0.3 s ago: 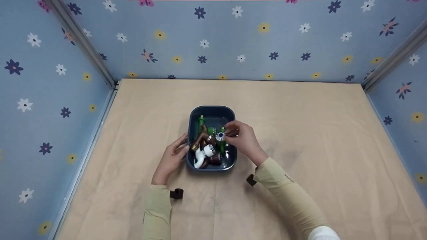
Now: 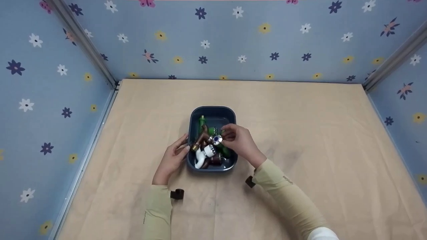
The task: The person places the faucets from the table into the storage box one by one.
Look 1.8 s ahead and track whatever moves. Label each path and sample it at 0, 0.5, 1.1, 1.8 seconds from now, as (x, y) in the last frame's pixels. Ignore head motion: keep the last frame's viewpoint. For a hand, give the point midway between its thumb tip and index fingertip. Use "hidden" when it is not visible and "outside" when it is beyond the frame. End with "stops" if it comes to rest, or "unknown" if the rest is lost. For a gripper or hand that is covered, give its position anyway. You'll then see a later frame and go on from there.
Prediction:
right hand: (216, 133) (217, 133) (225, 135) (250, 144)

